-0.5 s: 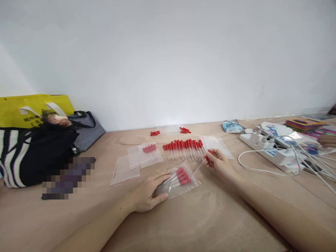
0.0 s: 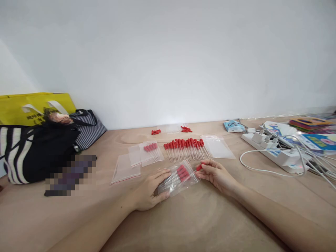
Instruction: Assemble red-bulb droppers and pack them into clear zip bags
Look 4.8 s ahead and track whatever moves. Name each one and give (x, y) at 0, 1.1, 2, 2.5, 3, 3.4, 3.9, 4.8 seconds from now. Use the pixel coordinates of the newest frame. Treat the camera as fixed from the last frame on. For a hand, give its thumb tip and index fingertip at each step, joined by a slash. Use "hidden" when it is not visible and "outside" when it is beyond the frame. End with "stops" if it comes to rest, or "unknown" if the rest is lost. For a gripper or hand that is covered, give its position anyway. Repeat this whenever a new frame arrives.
clear zip bag of droppers: (176, 180) (176, 179) (177, 181) (176, 185) (150, 172) (150, 152) stops
clear zip bag: (127, 167) (127, 167) (127, 167) (127, 167) (127, 167) (127, 167) (129, 165) (168, 178)
left hand: (169, 195)/(173, 174) (168, 195)/(173, 174) (168, 197)/(173, 174) (179, 176)/(175, 164) (157, 157)/(151, 151) (148, 142)/(141, 139) (136, 150)/(132, 150) (160, 175)/(149, 160)
right hand: (200, 166)/(202, 165) (191, 177)/(193, 175) (193, 185)/(194, 175) (191, 181)/(193, 180) (187, 168)/(185, 166) (193, 170)/(191, 170) (193, 172)/(191, 171) (193, 171)/(192, 174)

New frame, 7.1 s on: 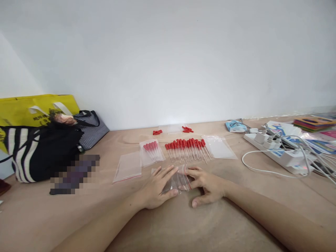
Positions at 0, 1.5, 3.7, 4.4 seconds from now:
clear zip bag: (174, 180) (180, 178) (180, 175) (181, 176)
red-bulb dropper: (206, 148) hidden (184, 177) (184, 177)
red-bulb dropper: hidden hidden (207, 144) (202, 159)
left hand: (177, 192)/(179, 169) (172, 185)/(178, 171) (166, 187)/(173, 178) (166, 187)/(172, 174)

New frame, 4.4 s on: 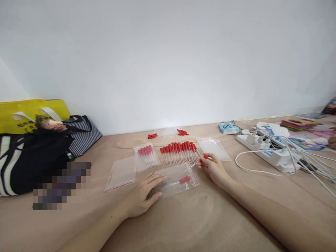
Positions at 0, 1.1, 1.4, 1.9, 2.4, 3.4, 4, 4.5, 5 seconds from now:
red-bulb dropper: (197, 162) (177, 178) (177, 178) (177, 178) hidden hidden hidden hidden hidden
red-bulb dropper: (198, 153) (198, 152) (202, 149) (192, 165) (178, 176) (177, 177) hidden hidden hidden
red-bulb dropper: hidden hidden hidden (195, 151) (195, 151) (203, 149) (193, 162) (178, 174) (178, 175)
right hand: (200, 157)/(205, 155) (195, 150)/(194, 148) (202, 148)/(203, 139) (195, 158)/(198, 158) (184, 173)/(183, 178) (204, 138)/(204, 140) (200, 153)/(203, 155) (184, 169)/(184, 168) (197, 152)/(197, 153)

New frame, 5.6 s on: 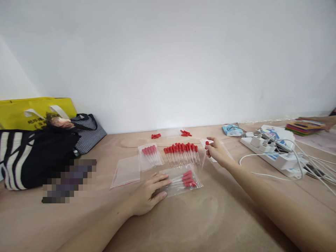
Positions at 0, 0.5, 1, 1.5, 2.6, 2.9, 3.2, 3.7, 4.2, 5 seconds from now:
clear zip bag: (181, 180) (181, 180) (179, 180) (180, 181) (171, 182) (153, 162) (146, 160) stops
clear zip bag: (127, 172) (127, 172) (127, 172) (127, 172) (127, 172) (127, 172) (131, 174) (107, 188) (180, 189) (178, 188)
red-bulb dropper: (205, 151) (194, 166) (181, 176) hidden hidden hidden hidden hidden hidden hidden
left hand: (165, 194)/(172, 182) (165, 193)/(173, 180) (166, 193)/(173, 178) (165, 193)/(173, 179) (178, 182)/(172, 176) (155, 155)/(149, 153) (139, 152)/(132, 149) (114, 177)/(114, 163) (157, 182)/(152, 170) (177, 199)/(183, 182)
right hand: (205, 147)/(206, 141) (200, 158)/(203, 159) (187, 168)/(186, 173) (196, 187)/(188, 172) (192, 183)/(188, 176) (191, 180)/(188, 175) (191, 180)/(188, 175) (193, 182)/(189, 175) (193, 181)/(190, 176) (194, 183)/(191, 183)

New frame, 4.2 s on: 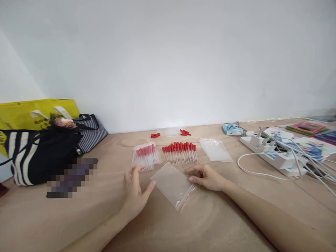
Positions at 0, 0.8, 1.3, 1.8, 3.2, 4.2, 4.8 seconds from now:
clear zip bag: (173, 185) (170, 185) (167, 183) (167, 183) (172, 178) stops
red-bulb dropper: hidden (196, 153) (196, 153) (196, 153) (194, 152) (189, 166) (172, 180)
left hand: (154, 179)/(150, 168) (173, 196)/(179, 180) (174, 195)/(178, 178) (174, 195)/(177, 178) (165, 191)/(169, 174) (166, 191)/(169, 175) (168, 191)/(172, 177)
right hand: (190, 179)/(187, 174) (190, 181)/(188, 181) (189, 195)/(183, 190) (190, 201)/(181, 190) (190, 143)/(190, 145) (196, 158)/(197, 159) (182, 174)/(181, 179)

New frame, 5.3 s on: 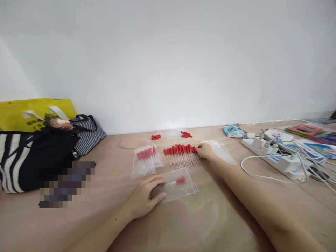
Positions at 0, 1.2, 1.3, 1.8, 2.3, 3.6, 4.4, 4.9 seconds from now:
red-bulb dropper: (198, 154) (188, 180) (181, 182) (179, 184) (179, 184) hidden hidden hidden
red-bulb dropper: hidden (196, 156) (196, 156) (196, 156) (200, 156) (193, 167) (178, 177) (178, 177)
left hand: (165, 193)/(167, 184) (164, 198)/(168, 178) (164, 198)/(168, 179) (165, 198)/(169, 182) (165, 198)/(169, 182) (166, 197)/(170, 176) (166, 197)/(171, 181) (166, 198)/(171, 181)
right hand: (196, 149)/(196, 151) (192, 179)/(193, 177) (190, 181)/(190, 181) (198, 155)/(196, 154) (199, 147)/(199, 148) (201, 161)/(204, 160) (197, 160)/(196, 162) (192, 147)/(193, 147)

